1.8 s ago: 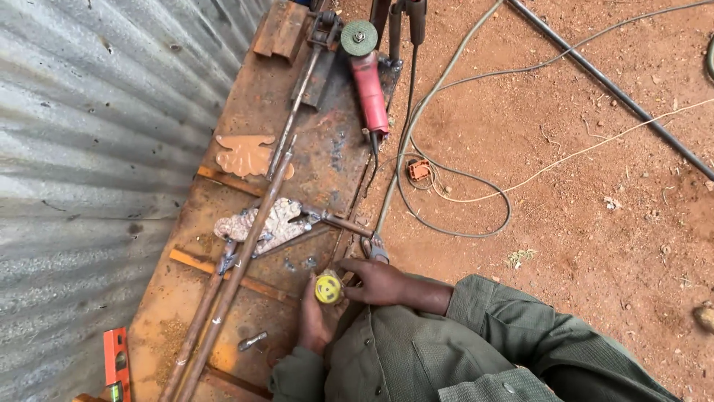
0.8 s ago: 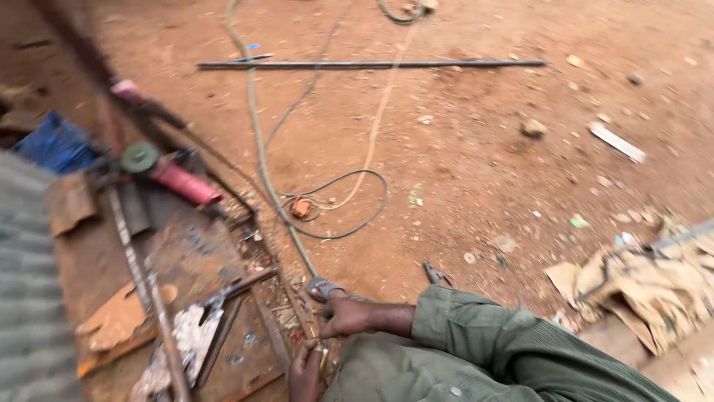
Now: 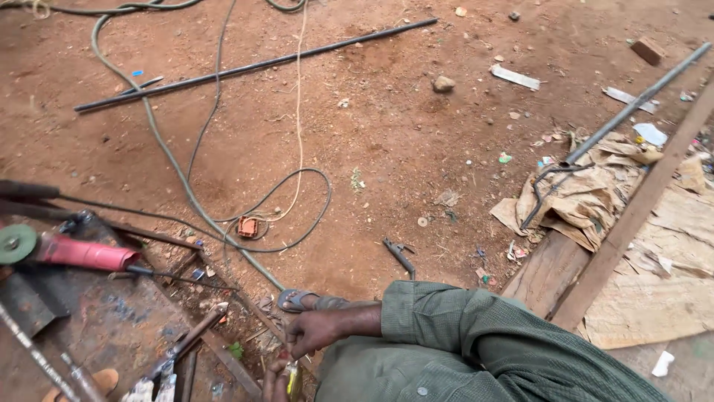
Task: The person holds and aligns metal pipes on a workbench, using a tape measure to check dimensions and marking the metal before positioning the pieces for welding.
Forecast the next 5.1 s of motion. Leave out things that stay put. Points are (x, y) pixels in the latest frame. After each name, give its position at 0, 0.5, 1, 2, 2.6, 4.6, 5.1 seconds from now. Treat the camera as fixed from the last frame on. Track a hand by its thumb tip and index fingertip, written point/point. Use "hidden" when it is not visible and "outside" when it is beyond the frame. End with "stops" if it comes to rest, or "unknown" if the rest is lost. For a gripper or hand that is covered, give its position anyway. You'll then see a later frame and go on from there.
yellow tape measure: (292, 379) outside outside outside (375, 387) hidden hidden
left hand: (285, 368)/(290, 359) outside/(295, 397) outside outside/(348, 395) (362, 382)/(360, 374) unknown
right hand: (295, 356)/(297, 351) (294, 343)/(296, 345) (284, 345)/(288, 347) (331, 251)/(330, 259) (358, 255)/(357, 263) (386, 310)/(388, 308) (440, 182)/(430, 188)

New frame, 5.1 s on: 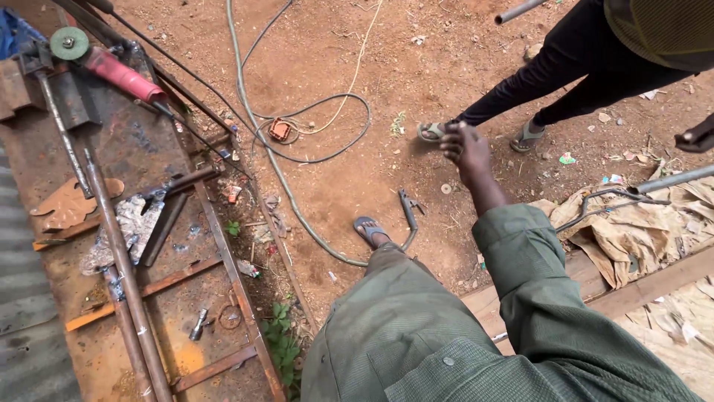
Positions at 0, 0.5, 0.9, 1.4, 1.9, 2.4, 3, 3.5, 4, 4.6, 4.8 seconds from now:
longer straight metal pipe: (522, 9) (376, 89) (254, 245) outside outside outside outside outside outside outside outside
right hand: (463, 125)/(450, 128) (344, 143)/(339, 136) (268, 282)/(254, 274) (282, 391)/outside (318, 350)/(308, 359) (330, 301)/(322, 303) (338, 293)/(332, 289) (347, 294)/(339, 289) (354, 281)/(346, 275) (342, 287)/(336, 281) (308, 273)/(315, 287)

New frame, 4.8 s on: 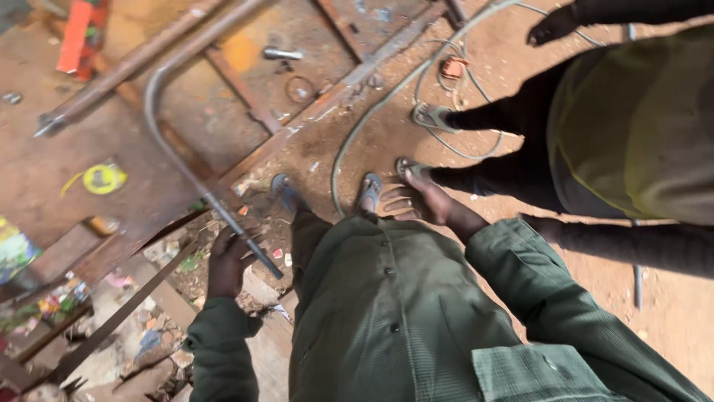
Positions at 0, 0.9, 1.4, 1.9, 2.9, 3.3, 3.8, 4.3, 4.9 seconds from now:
longer straight metal pipe: (243, 236) (232, 236) (287, 223) (384, 273) (377, 245) (368, 218) (332, 211) (340, 208) (372, 201)
short metal pipe piece: hidden (508, 170) (457, 194) (469, 239) (463, 206) (422, 180) (386, 150) (384, 141) (412, 144)
left hand: (245, 239)/(246, 228) (246, 250)/(246, 244) (311, 232)/(307, 218) (404, 273)/(432, 228) (402, 254)/(411, 201) (389, 211)/(389, 197) (353, 171)/(362, 175) (357, 170)/(370, 173) (394, 156)/(402, 168)
right hand: (408, 175)/(386, 184) (457, 217)/(457, 202) (459, 205)/(451, 184) (475, 262)/(469, 232) (461, 229)/(444, 209) (415, 199)/(403, 186) (372, 166)/(365, 152) (375, 105)/(347, 108) (398, 137)/(392, 136)

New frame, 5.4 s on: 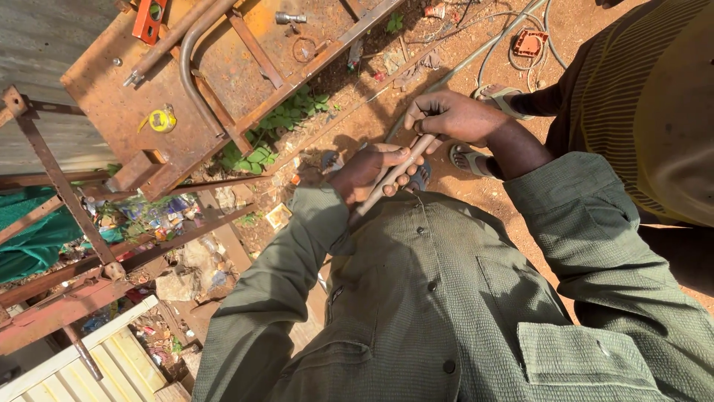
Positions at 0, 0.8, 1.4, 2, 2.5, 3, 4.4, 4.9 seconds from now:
longer straight metal pipe: (385, 184) (384, 187) (385, 193) (386, 194) (384, 196) (388, 196) (349, 213) (382, 191)
short metal pipe piece: (430, 136) (430, 135) (438, 141) (437, 137) (441, 135) (448, 142) (460, 195) (449, 168)
left hand: (406, 149)/(417, 163) (406, 151)/(423, 159) (411, 162)/(424, 165) (412, 158)/(424, 166) (410, 157)/(423, 160) (418, 162)/(426, 169) (431, 213)/(438, 191) (423, 180)/(429, 175)
right hand: (419, 129)/(408, 130) (424, 139)/(416, 131) (432, 161)/(431, 151) (433, 159)/(429, 148) (431, 157)/(428, 146) (441, 164)/(439, 157) (464, 215)/(468, 198) (448, 191)/(450, 174)

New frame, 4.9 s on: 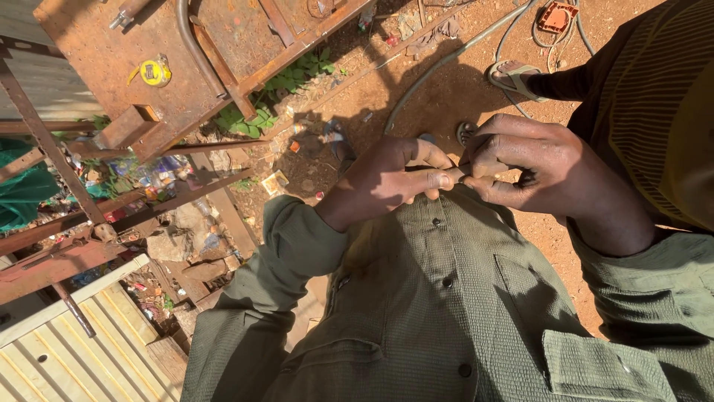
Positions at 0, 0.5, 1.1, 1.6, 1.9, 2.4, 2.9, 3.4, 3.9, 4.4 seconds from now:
longer straight metal pipe: (402, 184) (387, 181) (417, 41) outside outside (355, 93) (374, 99) (364, 118) (316, 164) (104, 154)
short metal pipe piece: (486, 170) (456, 137) outside hidden outside outside (175, 113) (201, 125) (208, 124) (208, 124)
left hand: (449, 177)/(452, 172) (420, 151)/(426, 158) (402, 26)/(421, 24) unknown
right hand: (474, 191)/(479, 174) (439, 151)/(433, 117) outside (380, 79)/(382, 34) (341, 62)/(347, 48) (370, 139)/(377, 137) (375, 142)/(384, 139) (363, 146)/(359, 139) (328, 185)/(332, 168) (294, 172)/(294, 160)

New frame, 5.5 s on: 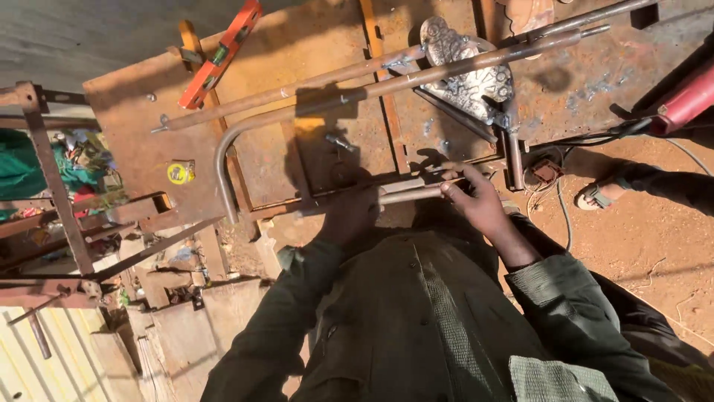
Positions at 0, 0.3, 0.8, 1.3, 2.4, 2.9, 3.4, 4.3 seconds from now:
yellow tape measure: (180, 173) (180, 173) (180, 173) (180, 173) (145, 180) (293, 210) (308, 200) (297, 189)
longer straight metal pipe: (385, 199) (393, 198) (364, 203) (357, 195) (363, 173) stops
left hand: (378, 201)/(381, 189) (387, 204)/(391, 194) (353, 210)/(352, 203) (322, 213)/(318, 199) (146, 186)/(138, 173) (284, 226)/(282, 206) (308, 205)/(309, 193) (294, 188)/(287, 180)
right hand: (450, 185)/(451, 173) (450, 195)/(451, 188) (416, 199)/(414, 186) (402, 196)/(402, 184) (369, 201)/(373, 194) (324, 213)/(327, 216) (360, 190)/(366, 197) (418, 153)/(442, 146)

